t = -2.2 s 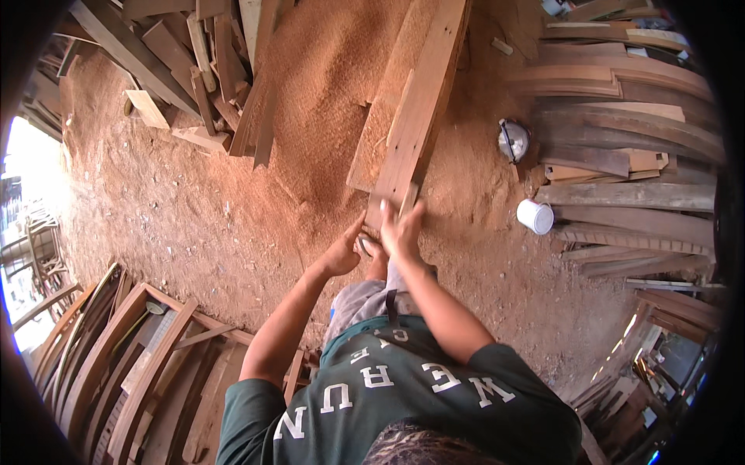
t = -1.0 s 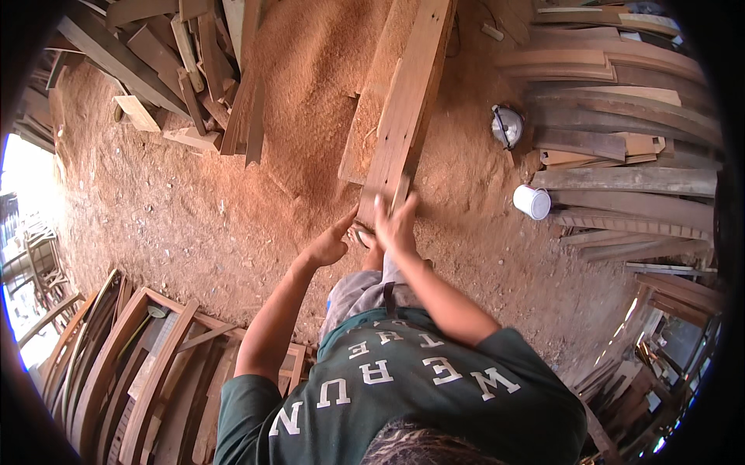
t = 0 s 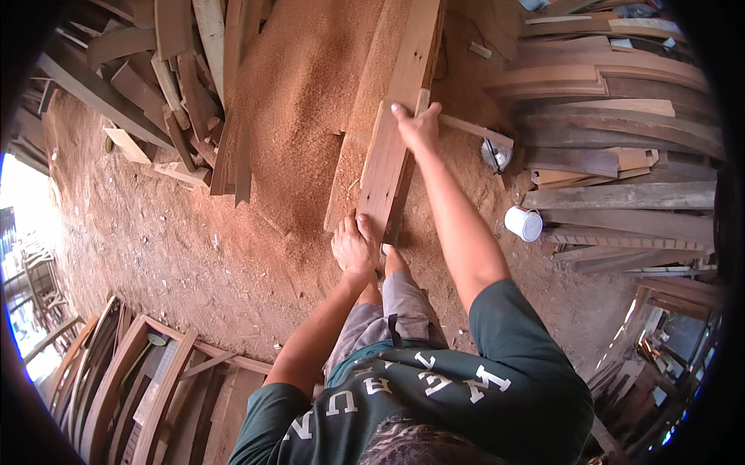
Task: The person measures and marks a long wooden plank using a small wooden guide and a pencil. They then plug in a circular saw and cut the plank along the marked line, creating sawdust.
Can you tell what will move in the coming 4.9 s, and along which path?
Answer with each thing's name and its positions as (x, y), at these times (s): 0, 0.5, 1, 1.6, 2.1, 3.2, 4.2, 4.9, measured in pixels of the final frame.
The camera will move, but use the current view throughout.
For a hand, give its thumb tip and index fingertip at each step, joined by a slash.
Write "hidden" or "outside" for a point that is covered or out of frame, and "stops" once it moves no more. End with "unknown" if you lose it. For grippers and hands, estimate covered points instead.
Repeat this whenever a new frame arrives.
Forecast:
wooden marking gauge: (423, 108) (416, 131) (437, 12) outside (430, 35) outside outside outside
left hand: (360, 217)/(352, 212) (361, 220)/(352, 214) (355, 225)/(336, 217) (395, 57)/(386, 67) (390, 56)/(384, 68) outside outside outside
right hand: (395, 110)/(427, 112) (385, 126)/(420, 129) (417, 9)/(443, 15) outside (408, 24)/(432, 30) outside outside outside

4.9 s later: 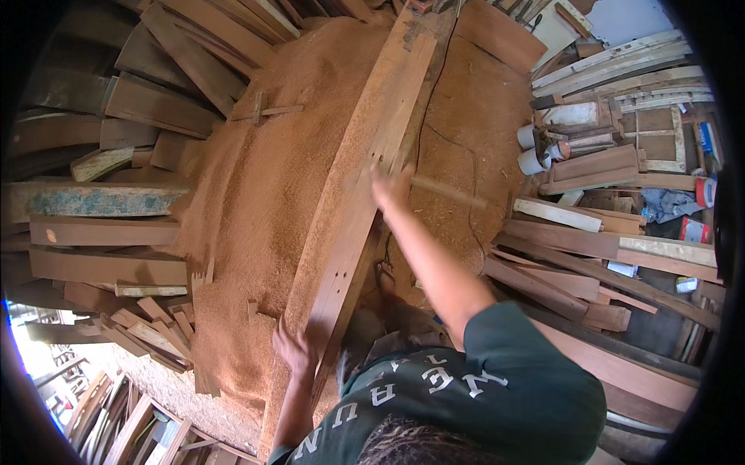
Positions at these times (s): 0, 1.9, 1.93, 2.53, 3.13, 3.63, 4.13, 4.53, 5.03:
wooden marking gauge: (402, 172) (439, 65) (439, 66) (440, 59) (422, 43) (279, 107) (261, 125) stops
long wooden plank: (338, 279) (338, 279) (338, 279) (338, 279) (338, 279) (375, 228) (351, 278) (339, 277) (351, 256)
left hand: (302, 328)/(283, 316) (357, 207)/(349, 206) (357, 207)/(349, 206) (356, 208)/(347, 208) (360, 212)/(349, 213) (353, 204)/(332, 203) (326, 342)/(292, 341) (319, 332)/(310, 330) (344, 311)/(317, 311)
right hand: (373, 166)/(408, 164) (419, 53)/(450, 59) (419, 53)/(450, 59) (421, 43)/(447, 54) (408, 42)/(421, 33) (307, 99)/(305, 80) (372, 258)/(327, 254) (370, 242)/(334, 245) (378, 205)/(344, 201)

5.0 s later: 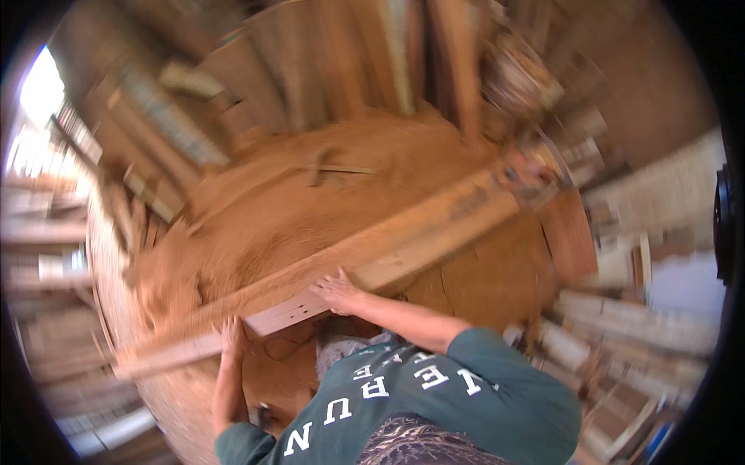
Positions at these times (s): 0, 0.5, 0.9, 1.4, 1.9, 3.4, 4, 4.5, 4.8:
long wooden plank: (305, 307) (342, 286) (329, 283) (329, 283) (329, 283) (329, 283) (368, 290) (368, 290) (400, 269)
red electric planer: (524, 177) (524, 177) (524, 177) (538, 184) (568, 252) hidden hidden hidden hidden
left hand: (254, 338)/(238, 321) (235, 323)/(211, 330) (292, 245)/(268, 243) (490, 166)/(480, 160) (526, 174)/(517, 164) (545, 195)/(537, 180) (436, 258)/(421, 234) (431, 252)/(424, 243) (467, 232)/(463, 225)
right hand: (333, 308)/(314, 284) (503, 241)/(517, 221) (539, 195)/(548, 174) (529, 189)/(528, 184) (564, 249)/(562, 248) (550, 245)/(545, 241) (490, 233)/(471, 209) (489, 233)/(475, 216) (519, 217)/(505, 202)

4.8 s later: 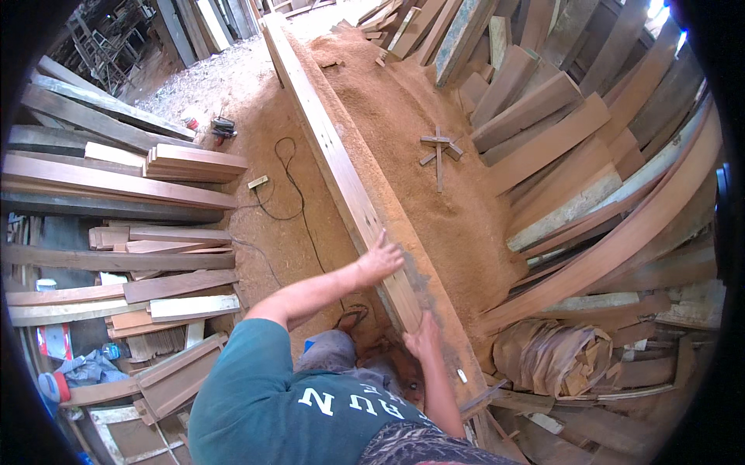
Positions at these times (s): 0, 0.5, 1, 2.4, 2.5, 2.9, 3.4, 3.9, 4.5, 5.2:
long wooden plank: (347, 186) (350, 197) (357, 200) (285, 48) stops
red and silver circular saw: (223, 128) (223, 128) (223, 128) (223, 128) (223, 128) (223, 128) (223, 128) (223, 128) (216, 124) (217, 83)
left hand: (386, 267)/(393, 261) (404, 304)/(412, 300) (405, 298)/(419, 284) (244, 226)/(243, 230) (246, 212)/(245, 215) (244, 184)/(236, 197) (227, 131)/(230, 140) (225, 143)/(224, 151) (216, 120)/(216, 123) (202, 77)/(204, 82)
right hand: (404, 334)/(422, 317) (425, 374)/(444, 360) (425, 360)/(448, 343) (279, 195)/(284, 184) (279, 175)/(283, 166) (263, 81)/(262, 75) (265, 37)/(270, 24) (290, 30)/(295, 17) (286, 34)/(291, 22) (224, 86)/(229, 86)

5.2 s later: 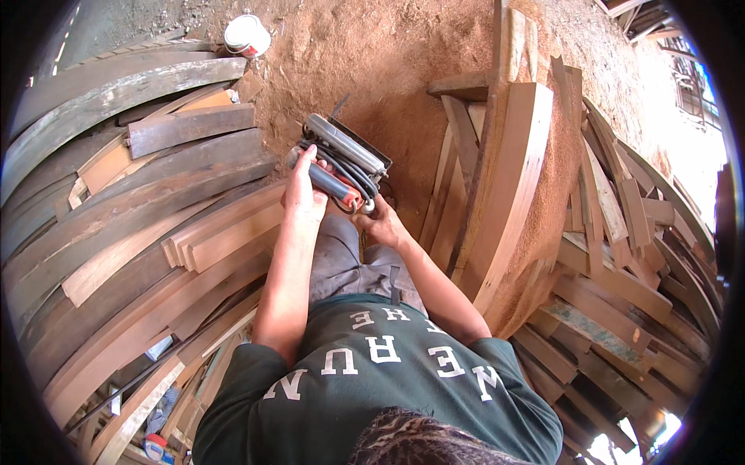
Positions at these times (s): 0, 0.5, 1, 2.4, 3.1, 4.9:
red and silver circular saw: (340, 163) (347, 201) (368, 201) (367, 225) (346, 235) (292, 328)
left hand: (309, 146)/(311, 155) (349, 228)/(339, 201) (348, 209)/(338, 196) (345, 234)/(338, 225) (342, 259)/(337, 233) (262, 337)/(266, 343)
right hand: (359, 219)/(366, 200) (434, 161)/(456, 104) (371, 253)/(358, 236) (415, 172)/(406, 161) (450, 101)/(450, 83) (454, 229)/(470, 229)

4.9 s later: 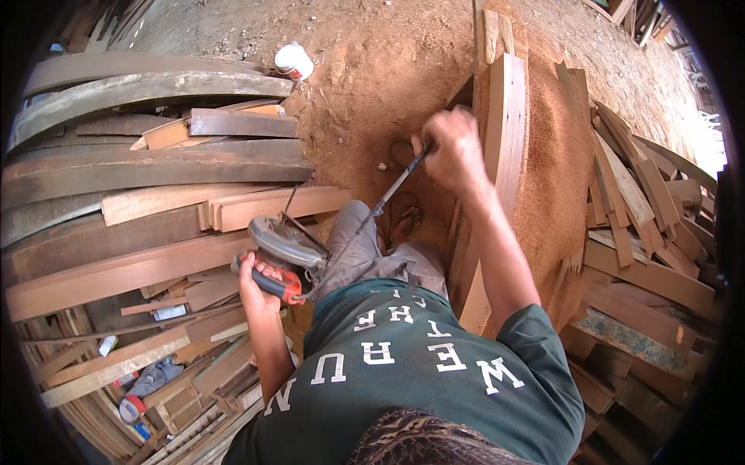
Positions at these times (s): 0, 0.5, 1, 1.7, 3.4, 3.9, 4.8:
red and silver circular saw: (279, 256) (289, 335) (296, 363) (282, 353) (327, 303) stops
left hand: (248, 251)/(251, 260) (265, 330)/(269, 335) (281, 364)/(284, 369) (269, 349)/(268, 354) (327, 309)/(326, 304) stops

